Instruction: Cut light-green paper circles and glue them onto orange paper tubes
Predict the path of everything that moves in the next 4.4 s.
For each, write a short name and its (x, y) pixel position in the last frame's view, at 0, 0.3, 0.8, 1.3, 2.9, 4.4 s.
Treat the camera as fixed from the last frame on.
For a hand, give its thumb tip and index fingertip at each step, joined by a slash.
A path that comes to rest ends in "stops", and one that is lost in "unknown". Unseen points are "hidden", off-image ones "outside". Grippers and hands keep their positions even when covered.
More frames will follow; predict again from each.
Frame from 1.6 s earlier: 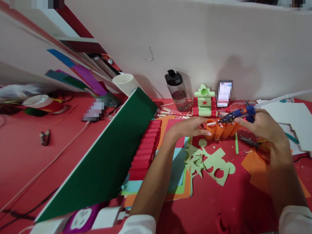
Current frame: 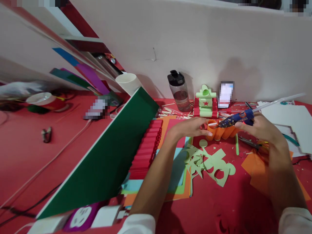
blue hot glue gun: (242, 116) (244, 115) (239, 117) (235, 117) (234, 116) (241, 118)
light-green paper circle: (203, 143) (203, 143) (203, 143) (197, 137) hidden (197, 137)

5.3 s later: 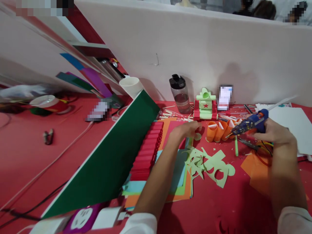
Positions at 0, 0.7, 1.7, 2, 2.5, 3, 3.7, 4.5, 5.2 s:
light-green paper circle: (197, 136) (198, 131) (212, 125) (213, 126) (213, 126) stops
left hand: (196, 136)/(198, 133) (200, 130)/(197, 131) (216, 124)/(208, 121) (216, 124)/(208, 122) (210, 119)/(208, 116) (213, 133)/(218, 124) (213, 124)/(215, 121) (215, 130)/(216, 123) (214, 124)/(215, 123)
right hand: (247, 133)/(252, 127) (250, 127)/(256, 129) (249, 117)/(253, 116) (249, 113)/(250, 114) (241, 114)/(240, 111) (219, 132)/(213, 122) (219, 133)/(211, 128) (220, 133)/(211, 129) (219, 132)/(211, 131)

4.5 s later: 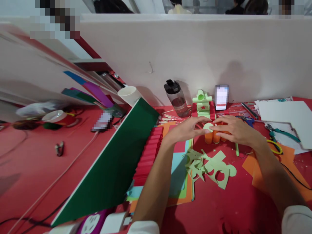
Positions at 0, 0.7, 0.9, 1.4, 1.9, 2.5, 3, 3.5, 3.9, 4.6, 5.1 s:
left hand: (211, 131)/(213, 123) (210, 125)/(212, 124) (211, 127)/(212, 125) (212, 126)/(214, 125) (211, 128)/(212, 124) (211, 131)/(212, 125) (211, 129)/(208, 127) (211, 128)/(207, 129) (211, 126)/(206, 129) (216, 135)/(218, 117) (210, 128)/(212, 117)
right hand: (217, 134)/(208, 130) (217, 133)/(208, 132) (217, 133)/(208, 133) (217, 133)/(207, 135) (216, 133)/(206, 128) (216, 133)/(206, 130) (216, 133)/(206, 129) (215, 133)/(206, 129) (216, 132)/(207, 129) (223, 130)/(215, 118) (227, 121)/(222, 111)

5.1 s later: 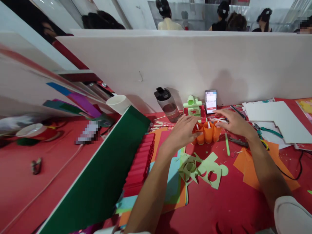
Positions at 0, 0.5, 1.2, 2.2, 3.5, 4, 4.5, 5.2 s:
blue hot glue gun: (238, 123) (238, 123) (243, 108) (233, 100) hidden (229, 103) (225, 113) (214, 119)
light-green paper circle: hidden hidden hidden hidden (199, 115) (190, 113) (183, 113) (188, 120)
left hand: (200, 131)/(202, 120) (201, 131)/(203, 121) (202, 133)/(203, 123) (222, 169)/(224, 169) (200, 118)/(201, 119) (192, 116)/(188, 114) (185, 112)/(181, 115) (188, 117)/(185, 119)
right hand: (216, 123)/(211, 114) (236, 129)/(243, 130) (239, 116)/(243, 118) (230, 114)/(230, 110) unknown

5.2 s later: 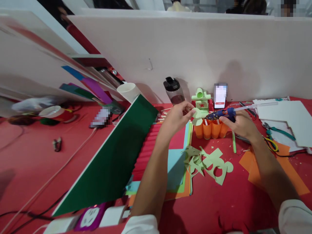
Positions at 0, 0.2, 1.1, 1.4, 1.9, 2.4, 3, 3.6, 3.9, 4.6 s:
blue hot glue gun: (224, 114) (224, 114) (226, 113) (227, 112) (230, 111) (233, 110) (234, 111) (234, 112) stops
right hand: (218, 117)/(225, 124) (217, 117)/(224, 124) (220, 114)/(224, 121) (221, 114)/(228, 121) (224, 113)/(231, 121) (227, 113)/(234, 121) (228, 113)/(236, 122) (227, 115)/(236, 124) (229, 114)/(237, 123) (226, 116)/(230, 123)

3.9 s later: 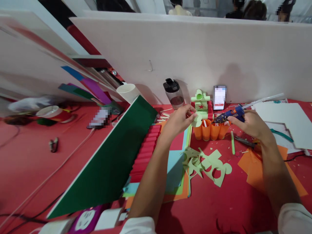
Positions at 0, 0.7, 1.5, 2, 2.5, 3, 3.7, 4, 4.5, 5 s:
blue hot glue gun: (234, 114) (232, 115) (228, 117) (225, 117) (224, 117) (226, 117) (226, 114) (227, 115) (227, 115) (230, 115)
right hand: (227, 116)/(236, 125) (225, 118)/(229, 125) (222, 120)/(231, 127) (220, 119)/(228, 127) (218, 119)/(227, 127) (221, 120)/(221, 124) (220, 116)/(227, 124) (221, 117)/(228, 125) (221, 117)/(228, 125) (224, 118)/(228, 125)

